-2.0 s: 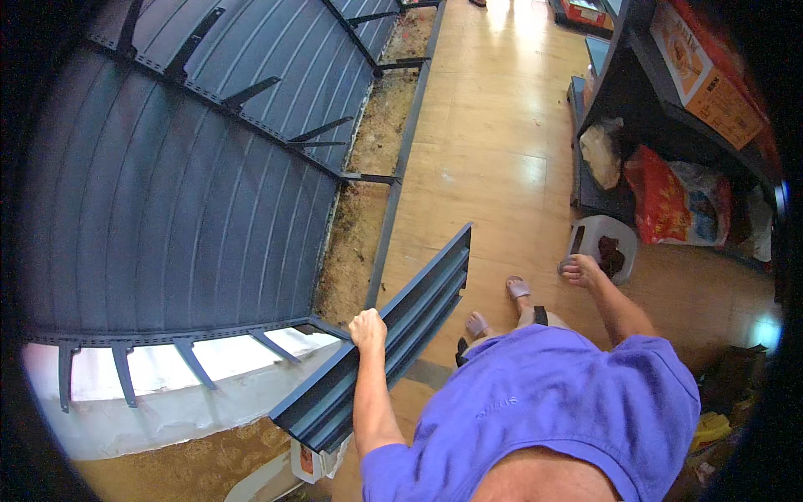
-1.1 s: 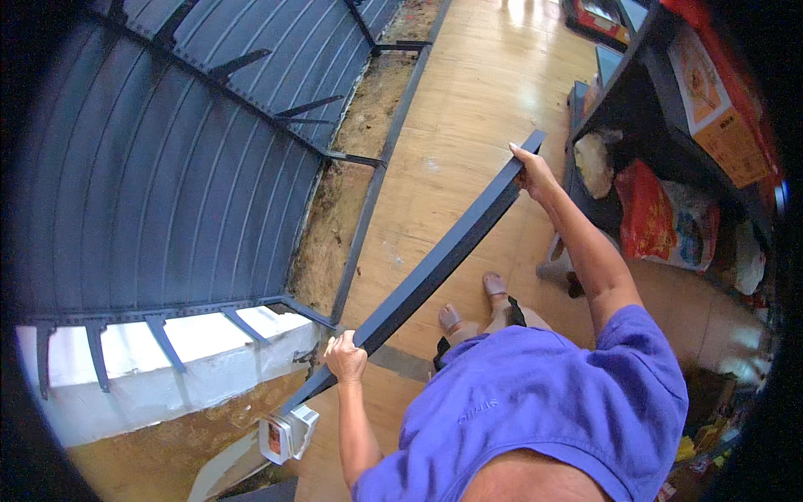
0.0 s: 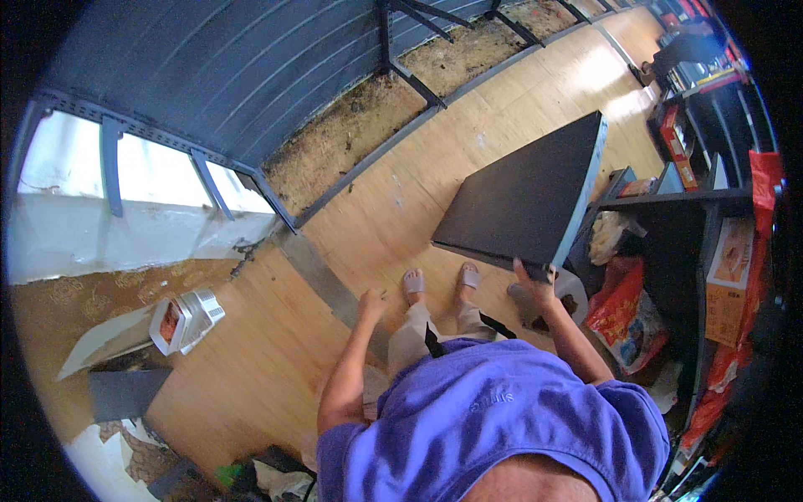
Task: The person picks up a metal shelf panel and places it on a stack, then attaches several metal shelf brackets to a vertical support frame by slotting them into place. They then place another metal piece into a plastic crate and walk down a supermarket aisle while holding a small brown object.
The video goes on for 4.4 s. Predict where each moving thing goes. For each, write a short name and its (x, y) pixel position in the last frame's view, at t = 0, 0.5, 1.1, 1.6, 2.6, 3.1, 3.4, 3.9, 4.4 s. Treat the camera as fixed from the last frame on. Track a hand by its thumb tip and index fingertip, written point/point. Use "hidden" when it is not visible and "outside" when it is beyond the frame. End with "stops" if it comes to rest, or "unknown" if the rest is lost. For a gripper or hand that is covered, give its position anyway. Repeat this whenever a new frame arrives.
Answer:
dark grey metal shelf panel: (524, 201) (530, 210) (532, 192) (523, 144) (481, 233) (483, 253) (438, 252) (429, 236) (485, 189)
left hand: (387, 297)/(383, 290) (389, 302)/(387, 296) (382, 301)/(381, 296) (397, 291)/(389, 285) (375, 280)/(379, 264) (391, 274)/(394, 267) (399, 257)/(398, 253) (397, 232)/(394, 226) (442, 182)/(440, 181)
right hand: (515, 269)/(519, 264) (520, 287)/(526, 279) (505, 264)/(508, 259) (531, 142)/(536, 144) (603, 163)/(603, 174) (609, 203)/(587, 216) (592, 281)/(571, 278) (552, 337)/(554, 343) (573, 305)/(579, 307)

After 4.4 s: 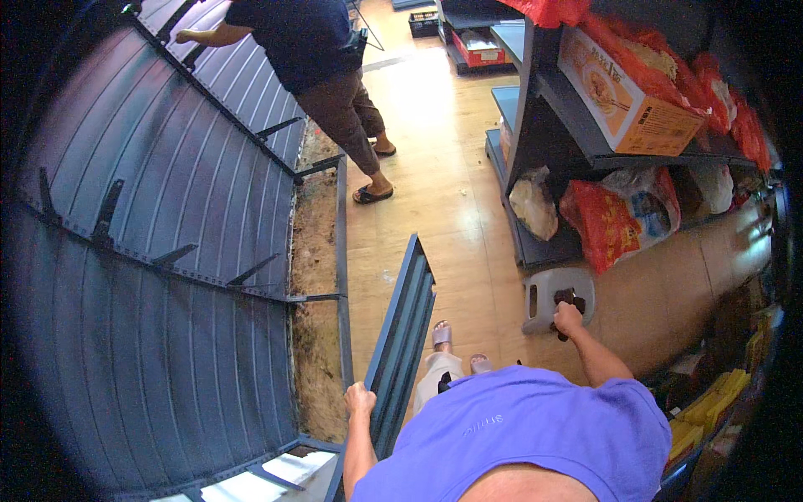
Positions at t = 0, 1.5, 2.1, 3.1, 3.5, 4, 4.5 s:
dark grey metal shelf panel: (395, 358) (407, 151) (402, 108) (372, 29) (363, 11) (363, 7) outside
left hand: (364, 391)/(365, 389) (385, 166)/(385, 169) (390, 119)/(389, 122) (363, 34)/(363, 36) (352, 12)/(353, 14) (353, 7)/(354, 9) outside
right hand: (553, 320)/(561, 311) (474, 148)/(478, 151) (468, 93)/(473, 98) (409, 23)/(411, 27) (401, 10)/(401, 13) (383, 3)/(384, 6) outside

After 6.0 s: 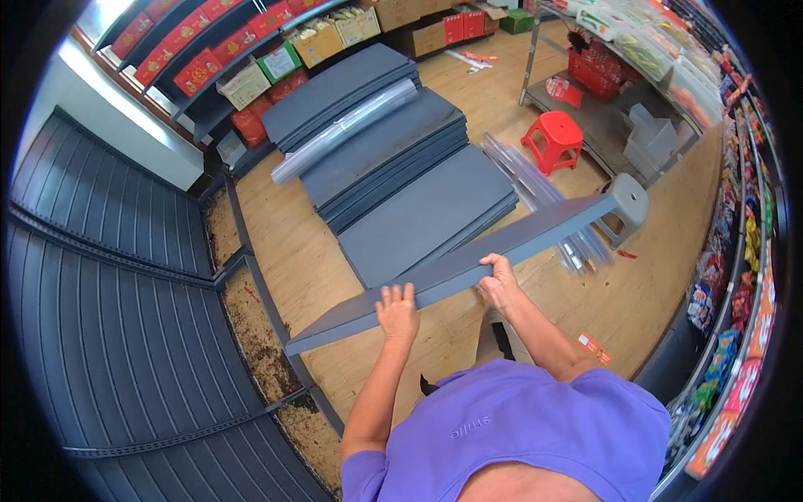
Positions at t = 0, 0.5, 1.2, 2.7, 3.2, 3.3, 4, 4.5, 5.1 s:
dark grey metal shelf panel: (452, 274) (461, 189) (432, 208) (421, 222) stops
left hand: (411, 306)/(406, 288) (397, 253)/(408, 251) (409, 259)/(402, 251) (421, 314)/(424, 313) (396, 355)/(396, 353) (417, 385)/(416, 385) (540, 356)/(535, 355) (586, 350)/(579, 350) (618, 333)/(617, 338)
right hand: (482, 259)/(481, 258) (474, 197)/(473, 196) (465, 219)/(458, 215) (510, 252)/(513, 255) (476, 214)/(481, 209) (487, 198)/(480, 190) (477, 199)/(467, 195) (475, 242)/(478, 232) (496, 267)/(492, 268)

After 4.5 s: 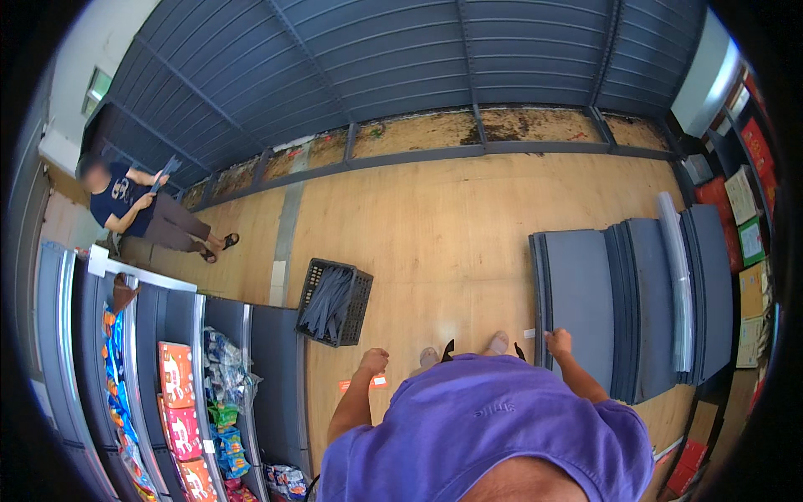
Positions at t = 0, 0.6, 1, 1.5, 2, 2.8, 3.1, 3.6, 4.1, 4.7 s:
left hand: (385, 363)/(389, 359) (361, 405)/(358, 401) (369, 359)/(373, 357) (372, 351)/(371, 346) (390, 285)/(394, 286) (390, 255)/(391, 258) (413, 235)/(411, 242) (395, 179)/(397, 186) (341, 149)/(345, 153) (288, 152)/(293, 155)
right hand: (546, 333)/(551, 341) (516, 335)/(517, 331) (528, 344)/(529, 340) (534, 268)/(532, 266) (538, 258)/(535, 252) (517, 159)/(513, 161) (510, 129)/(511, 134) (462, 106)/(464, 109) (430, 100)/(433, 102) (407, 104)/(412, 105)

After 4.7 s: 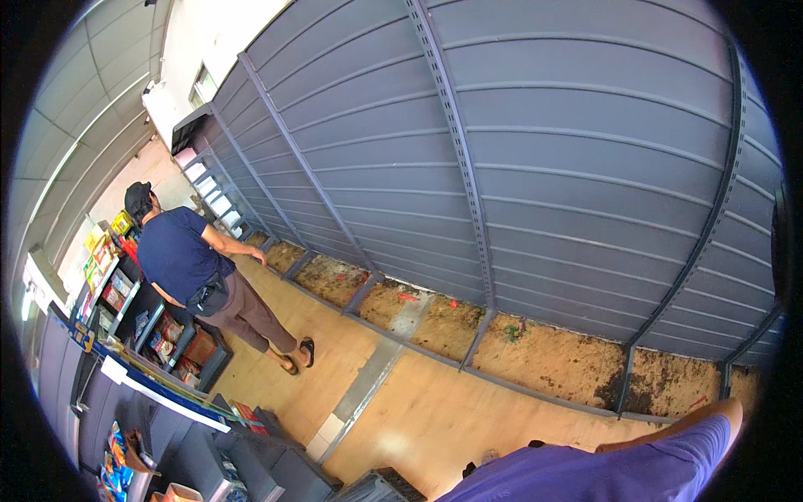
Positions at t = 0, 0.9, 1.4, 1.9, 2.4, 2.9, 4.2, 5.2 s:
left hand: (391, 452)/(395, 455) (359, 388)/(365, 393) (355, 370)/(361, 376) (343, 416)/(347, 417) (329, 417)/(335, 416) (305, 417)/(306, 418) (249, 383)/(252, 384) (237, 400)/(238, 401)
right hand: (578, 456)/(581, 458) (464, 372)/(466, 376) (464, 354)/(463, 360) (422, 361)/(424, 361) (431, 352)/(440, 350) (362, 321)/(365, 321) (257, 331)/(262, 330) (234, 329)/(238, 328)

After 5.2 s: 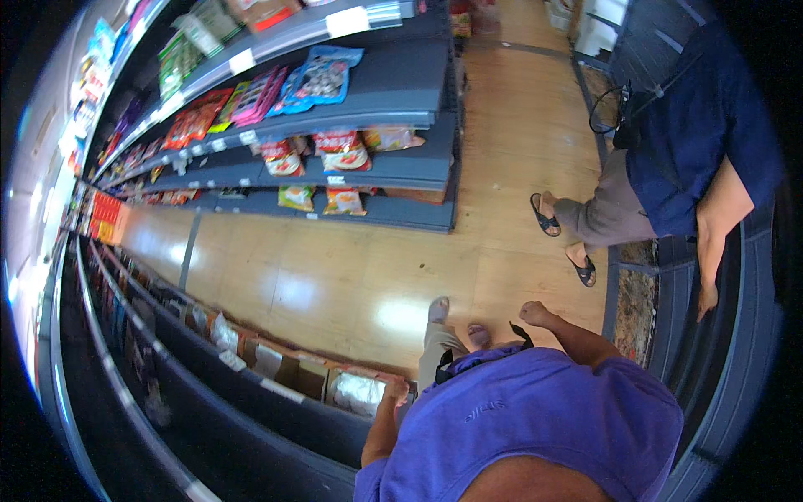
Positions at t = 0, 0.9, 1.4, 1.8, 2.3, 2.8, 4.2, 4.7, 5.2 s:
left hand: (405, 394)/(403, 390) (434, 254)/(437, 257) (492, 209)/(494, 211) (514, 156)/(513, 160) (537, 46)/(539, 50) outside outside/(675, 9) (685, 10)/(683, 11) (684, 8)/(681, 8)
right hand: (520, 315)/(525, 316) (516, 301)/(517, 312) (576, 270)/(581, 273) (601, 209)/(603, 211) (608, 115)/(611, 119) (614, 19)/(617, 20) (696, 22)/(695, 33) (689, 13)/(689, 15) (689, 14)/(689, 15)

